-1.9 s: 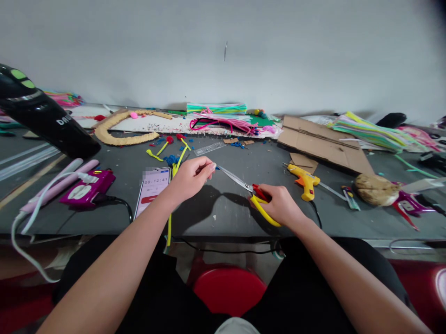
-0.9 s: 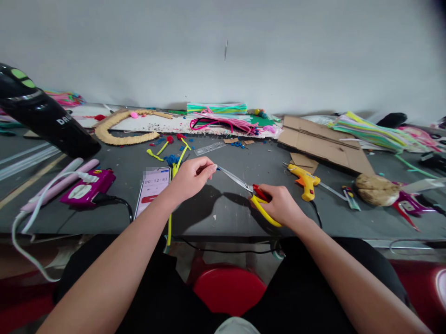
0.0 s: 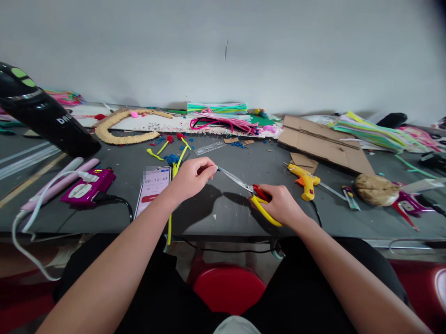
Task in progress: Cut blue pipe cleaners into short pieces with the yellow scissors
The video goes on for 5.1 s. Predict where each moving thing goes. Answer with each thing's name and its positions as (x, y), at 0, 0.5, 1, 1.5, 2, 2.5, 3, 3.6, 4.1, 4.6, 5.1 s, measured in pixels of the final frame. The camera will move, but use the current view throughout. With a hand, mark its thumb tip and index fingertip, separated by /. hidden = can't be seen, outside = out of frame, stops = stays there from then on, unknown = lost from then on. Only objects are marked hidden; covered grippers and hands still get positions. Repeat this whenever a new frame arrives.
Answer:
scissors with yellow and red handles: (254, 193) (254, 190) (253, 193) (253, 193) (257, 189) (271, 204) (279, 211) (281, 215) (281, 214) (288, 180) (308, 176)
short blue pipe cleaner piece: (219, 169) (219, 170) (219, 170) (219, 170) (205, 173) hidden hidden hidden hidden hidden hidden
left hand: (216, 168)/(214, 176) (216, 168)/(214, 176) (215, 169)/(213, 176) (215, 169)/(213, 175) (201, 174)/(201, 180) (186, 184)/(185, 191) (185, 189)/(186, 194) (188, 193)/(189, 195) (169, 187)/(178, 186) (226, 159)/(227, 163) (209, 153)/(212, 150)
right hand: (252, 200)/(265, 202) (251, 199)/(265, 201) (252, 201)/(266, 202) (251, 199)/(264, 203) (256, 195)/(262, 195) (274, 205)/(281, 204) (271, 211)/(285, 213) (272, 212)/(286, 213) (273, 211)/(285, 214) (285, 186)/(292, 185) (297, 187)/(307, 188)

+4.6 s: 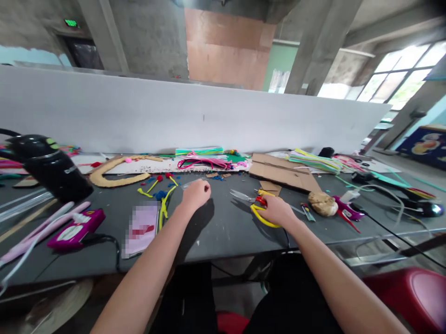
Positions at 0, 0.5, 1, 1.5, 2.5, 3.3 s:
scissors with yellow and red handles: (254, 201) (267, 198) (250, 208) (239, 208) (234, 208) (232, 209)
left hand: (208, 190)/(209, 193) (194, 187)/(196, 185) (172, 202)/(167, 204) (186, 223)/(176, 224) (179, 241)/(179, 240) (203, 228)/(208, 225)
right hand: (257, 208)/(263, 206) (264, 207)/(274, 208) (255, 217)/(259, 217) (244, 214)/(250, 213) (237, 215)/(245, 214) (239, 172)/(238, 169)

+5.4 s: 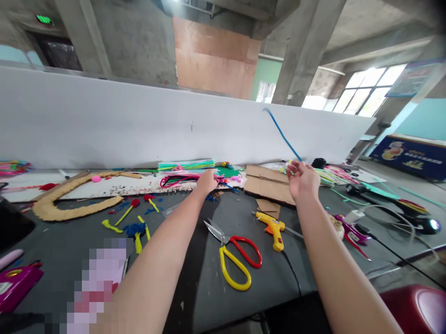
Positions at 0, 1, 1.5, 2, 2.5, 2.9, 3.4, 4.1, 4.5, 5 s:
scissors with yellow and red handles: (226, 243) (226, 243) (226, 243) (226, 243) (226, 243) (230, 245) (245, 237) (233, 259) stops
long blue pipe cleaner: (284, 137) (236, 248) (198, 267) (209, 285) (222, 269) (191, 259) (189, 253) (190, 252) stops
left hand: (216, 179)/(218, 172) (171, 286)/(172, 291) (133, 309)/(124, 318) outside/(160, 303) (224, 277)/(228, 279) (199, 257)/(203, 261) (195, 253)/(199, 256) stops
right hand: (298, 161)/(300, 166) (290, 224)/(286, 221) (259, 242)/(257, 239) (250, 254)/(251, 249) (236, 263)/(235, 260) (240, 273)/(246, 256) (251, 261)/(257, 254) (230, 283)/(246, 281) (228, 288)/(243, 282) (228, 287)/(245, 282)

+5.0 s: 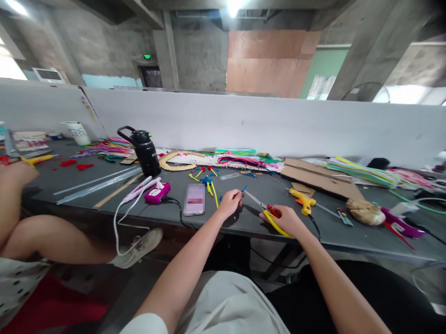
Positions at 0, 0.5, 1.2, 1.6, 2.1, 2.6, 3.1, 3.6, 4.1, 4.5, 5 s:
long blue pipe cleaner: (241, 193) (240, 193) (241, 192) (241, 192) (242, 191) (242, 192) (242, 192) (241, 192) (218, 213) (221, 217) (223, 217)
left hand: (242, 193)/(244, 199) (243, 193)/(244, 199) (243, 193)/(244, 199) (243, 192)/(243, 199) (243, 193)/(244, 200) (244, 193)/(244, 199) (244, 193)/(244, 201) (243, 194)/(244, 197) (247, 200)/(245, 183) (242, 194)/(247, 188) (240, 181)/(248, 188)
right hand: (262, 217)/(274, 221) (262, 215)/(273, 220) (263, 216)/(276, 222) (263, 216)/(277, 222) (263, 217)/(276, 222) (263, 217)/(278, 222) (263, 215)/(276, 221) (270, 213)/(276, 220) stops

